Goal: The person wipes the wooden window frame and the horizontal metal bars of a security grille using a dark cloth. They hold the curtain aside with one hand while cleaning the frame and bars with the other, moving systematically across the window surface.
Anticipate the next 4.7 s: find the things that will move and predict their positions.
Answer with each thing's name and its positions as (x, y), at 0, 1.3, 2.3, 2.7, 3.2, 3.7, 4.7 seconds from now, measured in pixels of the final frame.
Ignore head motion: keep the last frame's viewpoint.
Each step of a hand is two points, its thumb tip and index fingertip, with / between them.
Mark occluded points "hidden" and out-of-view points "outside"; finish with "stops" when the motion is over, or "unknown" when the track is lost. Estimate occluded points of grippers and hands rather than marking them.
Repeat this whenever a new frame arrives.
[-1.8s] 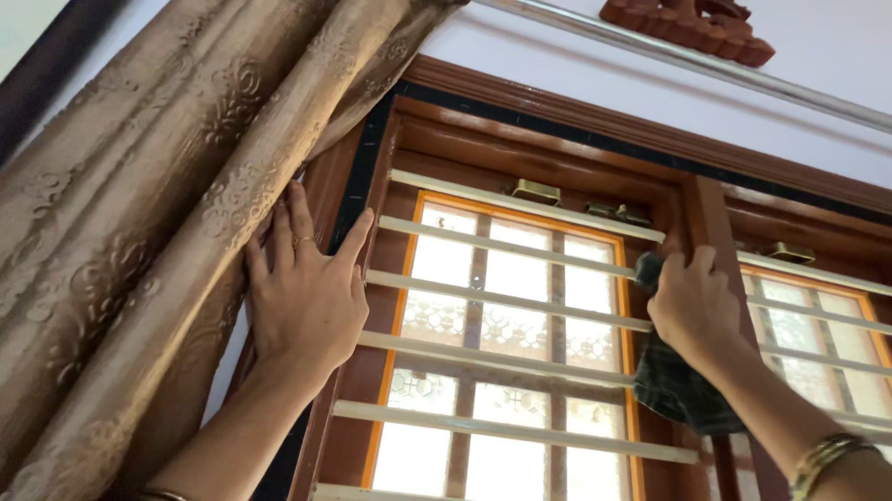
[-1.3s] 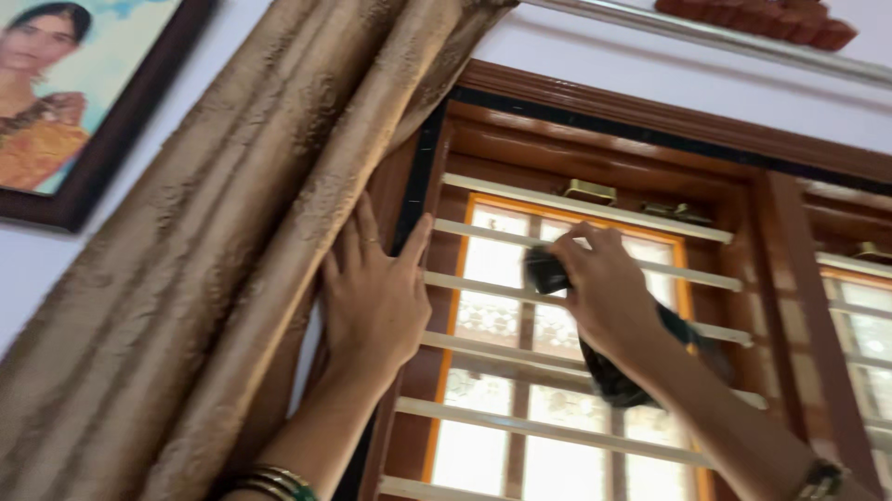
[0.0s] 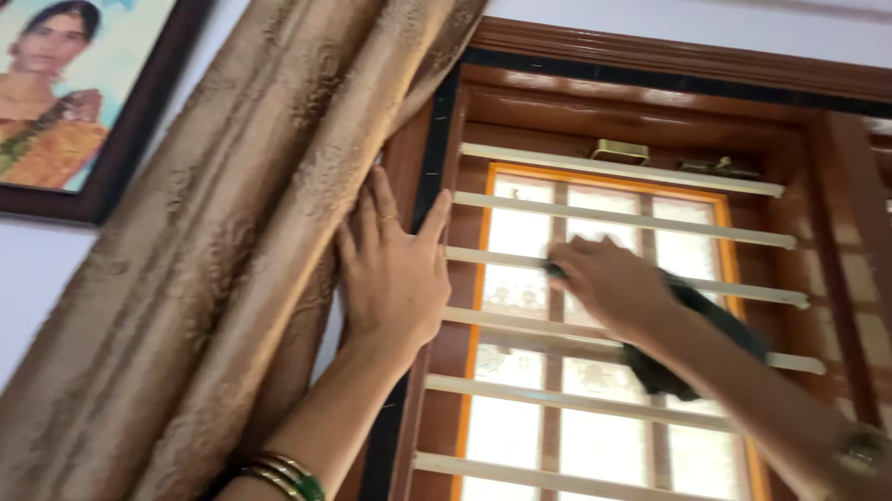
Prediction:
dark green plaid cloth: (677, 338) outside (554, 392) (796, 455) (562, 386) outside outside
left hand: (440, 244)/(444, 188) (428, 267)/(434, 219) (432, 328)/(426, 241) (421, 328)/(423, 239) (420, 341)/(425, 248) (408, 347)/(419, 268) (416, 404)/(423, 322)
right hand: (563, 282)/(557, 267) (759, 326)/(781, 303) (452, 339)/(452, 298) (731, 356)/(738, 322) (475, 340)/(462, 304) (731, 416)/(771, 358) (625, 372)/(629, 330)

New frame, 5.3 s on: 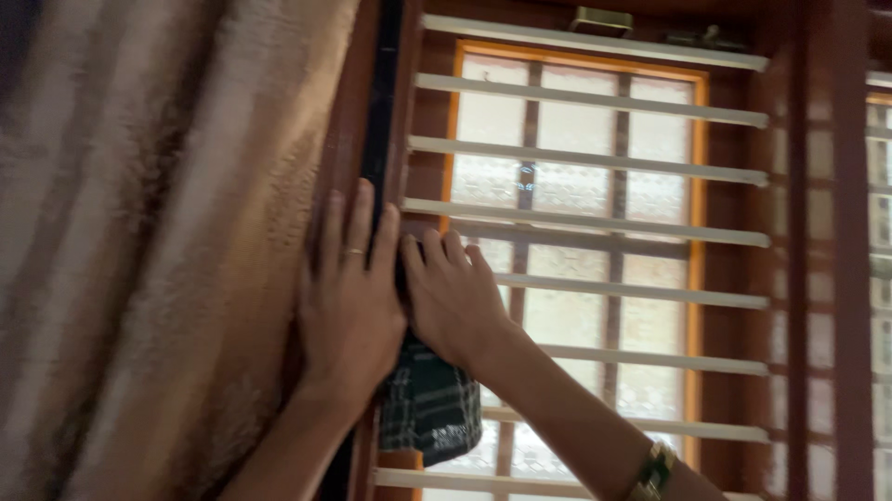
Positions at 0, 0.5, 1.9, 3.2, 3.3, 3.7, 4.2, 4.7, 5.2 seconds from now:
dark green plaid cloth: (429, 390) (732, 415) (680, 473) (482, 484) (564, 478) (739, 478) (580, 486) outside outside
left hand: (382, 276)/(385, 209) (378, 284)/(383, 223) (386, 323)/(390, 255) (384, 325)/(384, 287) (382, 323)/(384, 285) (377, 339)/(385, 288) (386, 330)/(387, 300) (381, 342)/(382, 313) (376, 399)/(384, 348)
right hand: (421, 293)/(418, 241) (669, 319)/(671, 289) (672, 369)/(677, 315) (446, 377)/(439, 344) (513, 373)/(507, 359) (668, 381)/(674, 348) (506, 386)/(504, 377) (738, 419)/(741, 372) (693, 472)/(704, 427)

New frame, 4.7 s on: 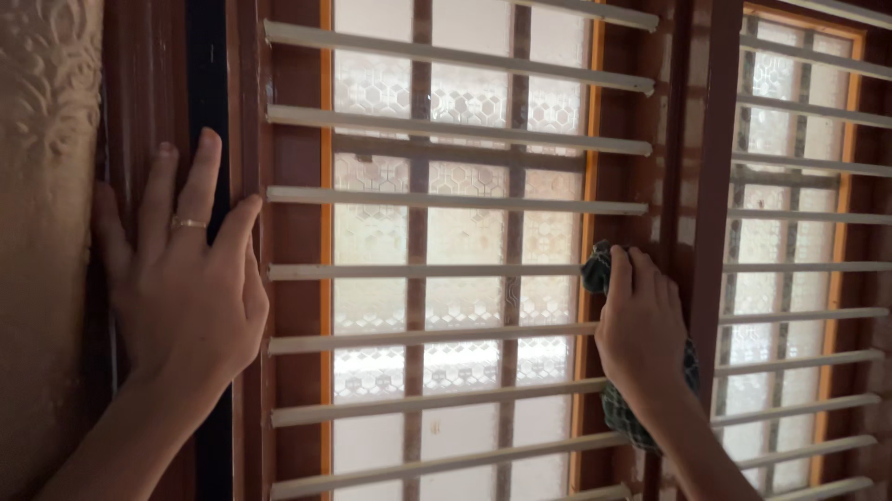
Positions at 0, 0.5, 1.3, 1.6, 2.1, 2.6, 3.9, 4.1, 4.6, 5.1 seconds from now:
dark green plaid cloth: (627, 376) (578, 401) (369, 481) (614, 446) outside (608, 452) outside (450, 488) (359, 473) outside
left hand: (250, 242)/(249, 208) (249, 305)/(254, 248) (230, 316)/(238, 270) (229, 327)/(240, 280) (230, 318)/(243, 281) (219, 313)/(224, 274) (219, 356)/(215, 292) (224, 362)/(219, 293) (209, 368)/(216, 300) (212, 363)/(213, 305)
right hand: (613, 291)/(619, 250) (572, 338)/(584, 298) (322, 356)/(313, 334) (574, 345)/(582, 325) (307, 385)/(294, 329) (580, 346)/(586, 312) (507, 450)/(482, 433) (492, 457)/(494, 415) (280, 428)/(278, 379) (269, 430)/(283, 405)

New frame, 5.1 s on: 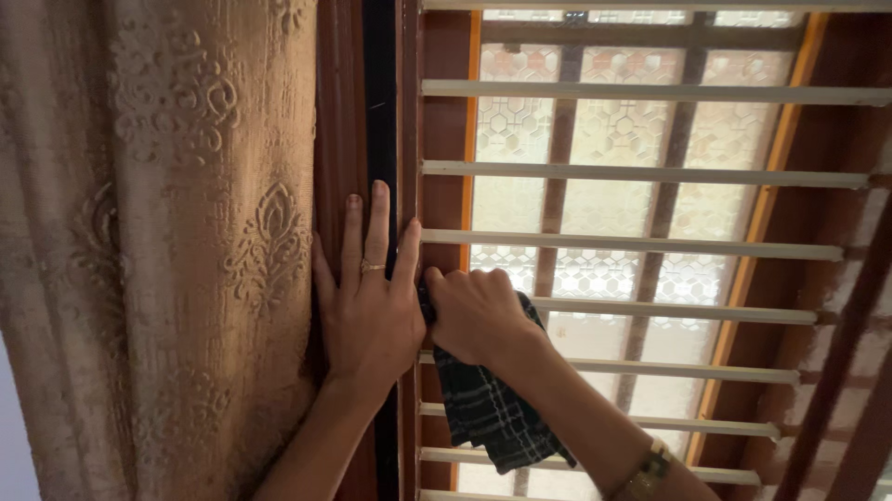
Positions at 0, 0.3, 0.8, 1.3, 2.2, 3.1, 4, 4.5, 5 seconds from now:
dark green plaid cloth: (495, 397) (624, 396) (594, 368) (763, 403) (569, 363) (590, 388) (570, 377) (785, 424) (661, 443)
left hand: (411, 265)/(410, 218) (410, 262)/(410, 221) (400, 262)/(407, 224) (406, 262)/(407, 229) (407, 317)/(408, 269) (417, 306)/(422, 263) (427, 309)/(424, 264) (410, 312)/(420, 267) (406, 311)/(416, 269)
right hand: (442, 318)/(450, 301) (580, 321)/(589, 306) (503, 329)/(505, 317) (677, 310)/(693, 305) (508, 356)/(489, 322) (471, 346)/(466, 314) (500, 353)/(491, 320) (709, 354)/(735, 324) (656, 405)/(662, 369)

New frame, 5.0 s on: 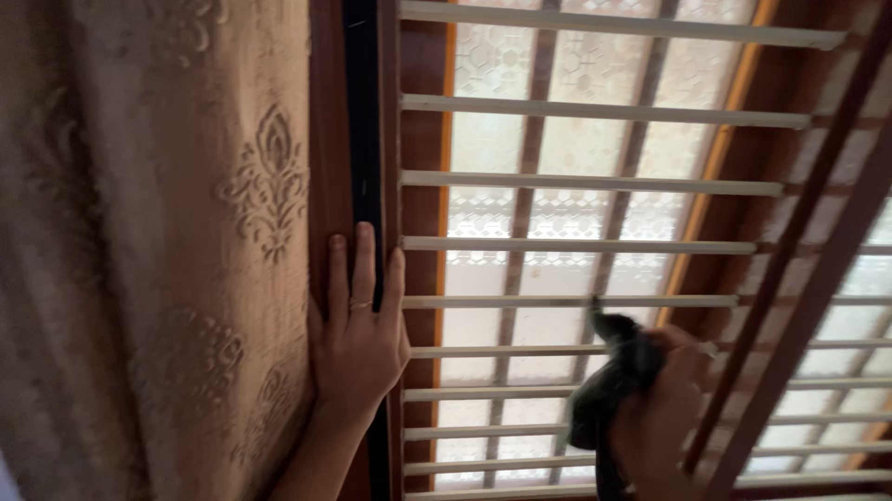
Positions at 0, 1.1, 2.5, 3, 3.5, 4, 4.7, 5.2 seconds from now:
dark green plaid cloth: (613, 390) (448, 427) (628, 396) (536, 396) (710, 404) (641, 455) (685, 452) (487, 429)
left hand: (386, 295)/(393, 252) (380, 301)/(389, 257) (376, 309)/(385, 262) (374, 311)/(383, 263) stops
right hand: (611, 358)/(617, 326) (463, 381)/(438, 345) (526, 366)/(532, 354) (441, 377)/(447, 354) (605, 362)/(618, 335) (682, 419)/(702, 360) (664, 368)/(668, 356) (491, 359)/(495, 342)

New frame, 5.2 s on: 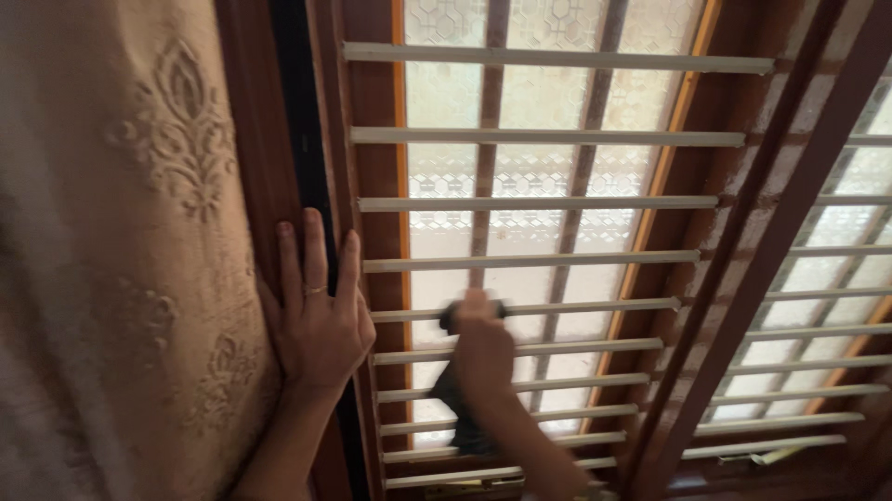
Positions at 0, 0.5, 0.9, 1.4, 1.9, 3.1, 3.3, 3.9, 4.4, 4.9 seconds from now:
dark green plaid cloth: (467, 383) (543, 392) (510, 402) (421, 395) (603, 390) (598, 393) (602, 415) (514, 411) (466, 405) (459, 414)
left hand: (352, 280)/(350, 236) (353, 298)/(354, 252) (353, 318)/(354, 271) (349, 320)/(354, 267) (347, 316)/(353, 270) (348, 312)/(354, 271) (347, 312)/(355, 269) (345, 312)/(353, 268) (345, 317)/(353, 268) (339, 317)/(347, 268)
right hand: (470, 318)/(473, 302) (565, 345)/(547, 306) (524, 372)/(519, 328) (394, 372)/(387, 329) (600, 349)/(603, 332) (611, 359)/(619, 323) (628, 380)/(643, 335) (540, 388)/(512, 346) (405, 379)/(400, 357) (379, 395)/(385, 357)

